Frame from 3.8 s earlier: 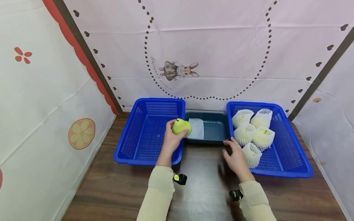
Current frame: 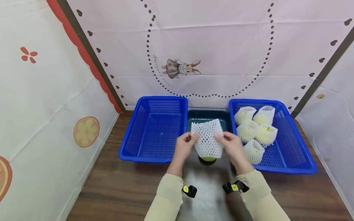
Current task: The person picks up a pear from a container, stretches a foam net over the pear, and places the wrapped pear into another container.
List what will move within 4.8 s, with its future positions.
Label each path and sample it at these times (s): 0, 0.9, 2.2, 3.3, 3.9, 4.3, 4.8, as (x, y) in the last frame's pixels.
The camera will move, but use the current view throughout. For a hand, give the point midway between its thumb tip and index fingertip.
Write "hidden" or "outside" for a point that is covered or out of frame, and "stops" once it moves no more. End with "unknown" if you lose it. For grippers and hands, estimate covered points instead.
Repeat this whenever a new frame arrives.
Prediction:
green pear: (207, 156) (207, 156) (209, 149) (198, 147) (205, 143) (205, 142) (204, 139)
white foam net sleeve: (207, 139) (172, 132) (174, 132) (184, 131) (201, 136) stops
left hand: (189, 135) (165, 127) (167, 126) (178, 129) (195, 138) stops
right hand: (208, 134) (208, 147) (201, 148) (196, 144) (202, 137) (204, 137) (204, 141)

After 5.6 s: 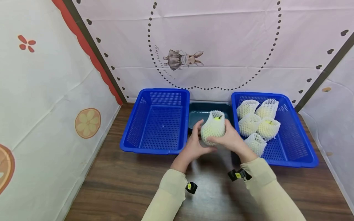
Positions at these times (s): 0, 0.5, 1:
green pear: (213, 130) (266, 118) (281, 138)
white foam net sleeve: (213, 128) (267, 116) (281, 136)
left hand: (201, 132) (178, 134) (180, 134)
right hand: (207, 128) (257, 114) (271, 133)

